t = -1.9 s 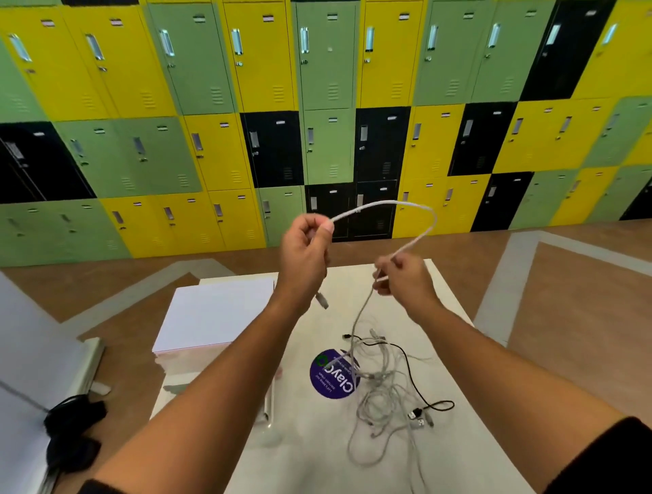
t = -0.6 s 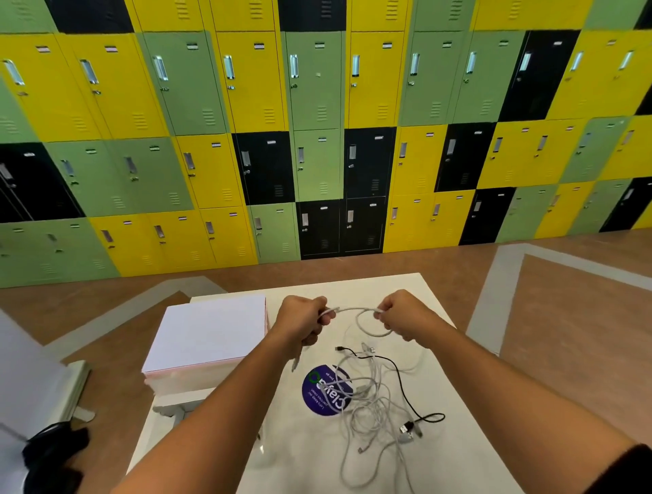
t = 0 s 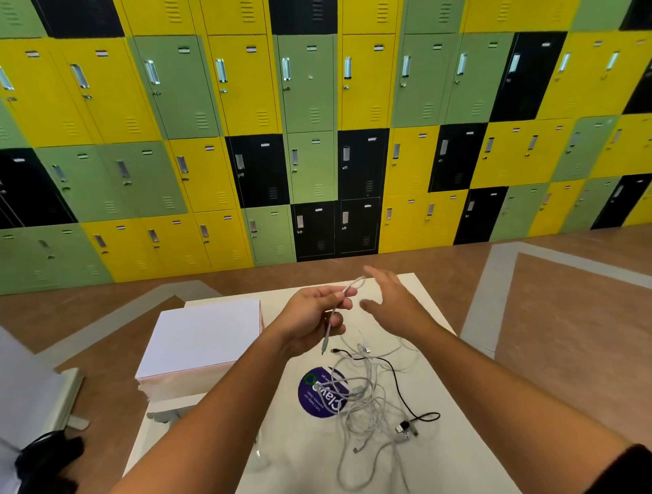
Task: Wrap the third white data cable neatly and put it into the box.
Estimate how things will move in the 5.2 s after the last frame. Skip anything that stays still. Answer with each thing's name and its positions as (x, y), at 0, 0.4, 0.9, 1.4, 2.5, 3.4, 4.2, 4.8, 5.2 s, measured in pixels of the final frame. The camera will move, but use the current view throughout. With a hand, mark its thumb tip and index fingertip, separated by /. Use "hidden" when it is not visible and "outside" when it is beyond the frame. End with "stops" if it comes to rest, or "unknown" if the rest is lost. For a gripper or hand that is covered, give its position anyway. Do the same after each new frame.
white data cable: (354, 285) (346, 267) (327, 293) (317, 316) (330, 281) (326, 300) (325, 267) (328, 267) (312, 303)
left hand: (343, 296)/(358, 295) (328, 285)/(330, 314) (306, 262)/(315, 268) (296, 271)/(313, 275) (329, 276)/(342, 289) (317, 269)/(327, 285) (314, 252)/(317, 276) (312, 245)/(319, 257) (305, 257)/(321, 268)
right hand: (360, 300)/(365, 269) (349, 264)/(348, 277) (334, 298)/(331, 326) (318, 318)/(317, 325) (329, 258)/(331, 260) (321, 303)/(326, 312) (331, 257)/(325, 264) (332, 274)/(324, 291) (318, 314)/(315, 324)

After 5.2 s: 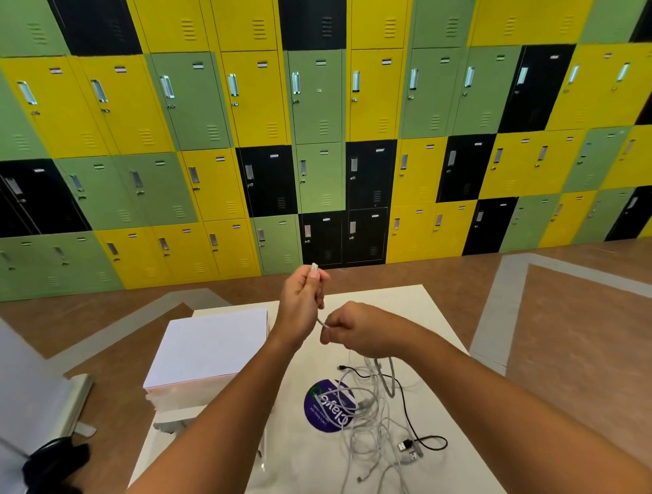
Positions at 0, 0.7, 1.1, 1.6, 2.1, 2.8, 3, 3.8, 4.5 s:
white data cable: (319, 316) (335, 309) (315, 287) (300, 303) (337, 315) (311, 300) (320, 315) (327, 308) (340, 297)
left hand: (312, 269)/(328, 281) (334, 297)/(341, 317) (297, 268)/(300, 286) (281, 288)/(288, 302) (327, 291)/(328, 311) (303, 275)/(321, 277) (314, 287)/(329, 302) (311, 285)/(313, 305) (323, 275)/(325, 293)
right hand: (325, 327)/(322, 338) (336, 303)/(343, 302) (376, 308)/(368, 306) (414, 286)/(408, 295) (343, 299)/(336, 304) (325, 339)/(319, 342) (329, 333)/(329, 339) (357, 302)/(356, 313) (345, 275)/(349, 279)

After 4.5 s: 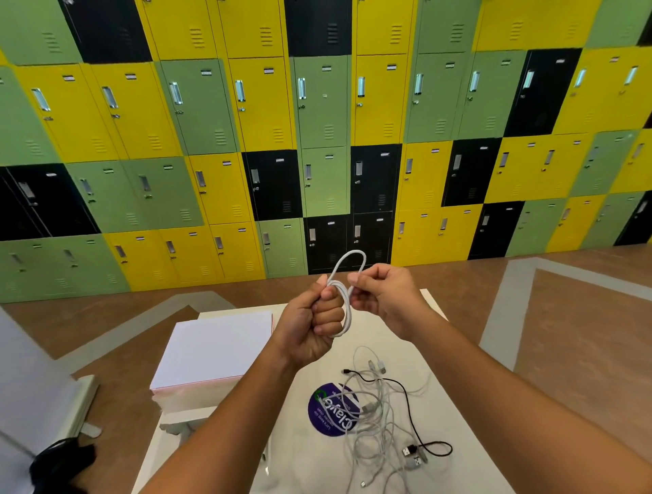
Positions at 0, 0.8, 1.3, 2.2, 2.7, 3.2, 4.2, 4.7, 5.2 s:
white data cable: (345, 300) (344, 304) (333, 307) (330, 304) (331, 297) (327, 302) (328, 291) (331, 296) (339, 294)
left hand: (328, 278)/(330, 296) (330, 279)/(337, 300) (319, 285)/(329, 308) (311, 277)/(320, 296) (310, 273)/(324, 291) (315, 271)/(327, 289) (309, 264)/(321, 278) (316, 263)/(324, 286) (322, 263)/(333, 283)
right hand: (350, 278)/(354, 282) (332, 298)/(329, 313) (334, 333)/(344, 306) (338, 325)/(329, 311) (338, 295)/(335, 300) (331, 301)/(328, 308) (354, 288)/(352, 283) (335, 302)/(332, 299) (329, 305)/(327, 305)

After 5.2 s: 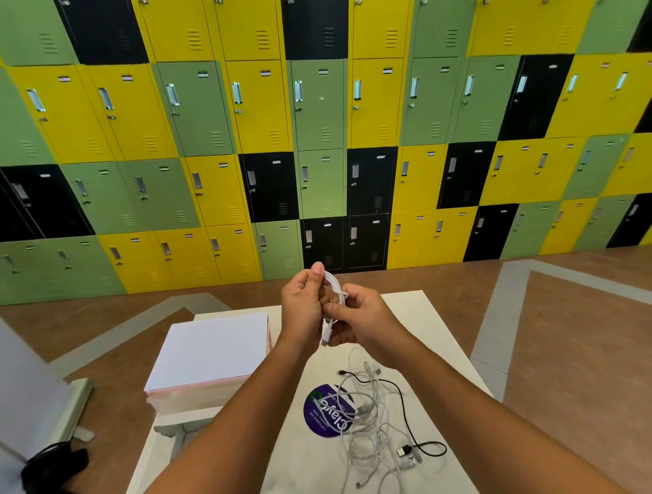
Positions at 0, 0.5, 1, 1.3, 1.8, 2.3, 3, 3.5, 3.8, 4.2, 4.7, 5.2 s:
white data cable: (334, 295) (327, 288) (322, 291) (321, 297) (319, 287) (321, 292) (331, 290) (322, 290) (325, 288) (329, 285) (329, 277) (331, 277)
left hand: (318, 265)/(329, 284) (305, 270)/(318, 278) (320, 273)/(322, 276) (318, 273)/(320, 279) (310, 263)/(314, 272) (314, 264)/(317, 276) (315, 279)/(328, 274) (317, 273)/(319, 274) (319, 271)/(324, 271) (319, 267)/(330, 268) (327, 263)/(331, 260) (324, 260)/(330, 259)
right hand: (325, 306)/(323, 305) (341, 294)/(334, 283) (333, 299)/(336, 286) (328, 307)/(323, 306) (329, 294)/(325, 279) (321, 306)/(321, 306) (345, 286)/(340, 282) (342, 287)/(338, 285) (346, 285)/(342, 280) (349, 278)/(346, 275) (342, 280)/(345, 270) (340, 278)/(339, 266)

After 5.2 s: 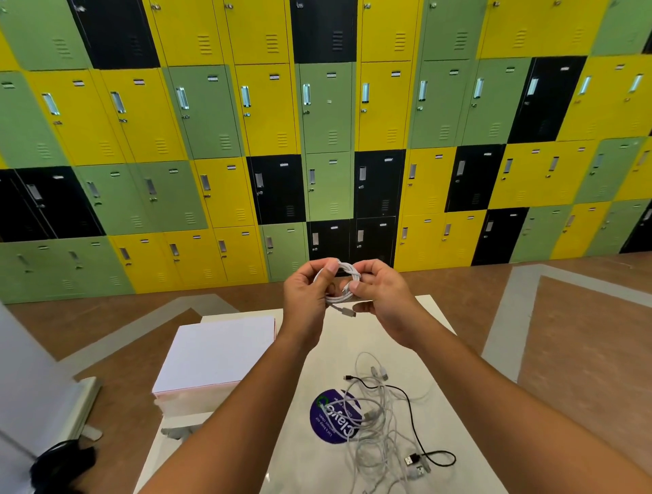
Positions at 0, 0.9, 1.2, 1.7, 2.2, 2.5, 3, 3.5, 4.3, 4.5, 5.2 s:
white data cable: (339, 282) (347, 274) (347, 273) (345, 277) (342, 279) (339, 278) (337, 281) (340, 280) (279, 334) (246, 360) (195, 459)
left hand: (332, 265)/(338, 264) (331, 286)/(337, 290) (336, 286)/(337, 294) (341, 286)/(334, 292) (344, 294)/(342, 291) (339, 291)/(338, 287) (329, 285)/(331, 284) (335, 285)/(341, 283) (277, 340)/(271, 324) (241, 379)/(235, 357) (193, 478)/(179, 476)
right hand: (349, 283)/(347, 272) (360, 278)/(360, 266) (360, 275)/(361, 264) (356, 287)/(359, 273) (357, 283)/(361, 274) (354, 284)/(362, 272) (351, 291)/(358, 280) (355, 283)/(359, 273) (290, 327)/(291, 321) (254, 352)/(256, 346) (204, 455)/(210, 448)

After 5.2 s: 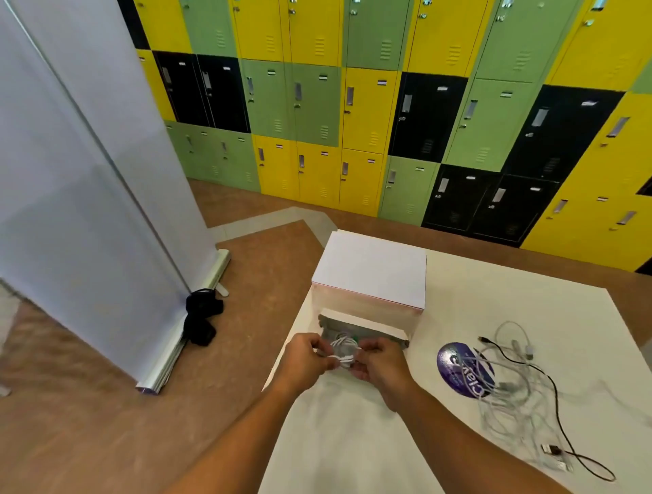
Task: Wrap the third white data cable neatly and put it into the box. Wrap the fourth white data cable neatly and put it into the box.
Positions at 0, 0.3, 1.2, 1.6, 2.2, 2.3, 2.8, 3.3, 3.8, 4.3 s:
white data cable: hidden hidden hidden hidden hidden hidden (511, 396) (531, 376) (555, 306) (608, 277)
left hand: (340, 364)/(330, 358) (347, 354)/(346, 343) (333, 350)/(340, 345) (346, 359)/(347, 351) (432, 385)/(433, 378) (448, 389)/(451, 380) (474, 384)/(483, 351) (536, 354)/(536, 359) (531, 322)/(534, 334) (526, 347)/(529, 356)
right hand: (352, 351)/(357, 347) (362, 351)/(360, 344) (362, 363)/(354, 355) (377, 367)/(365, 363) (442, 384)/(427, 382) (458, 386)/(443, 384) (534, 399)/(527, 367) (538, 379)/(530, 387) (599, 274)/(580, 290) outside

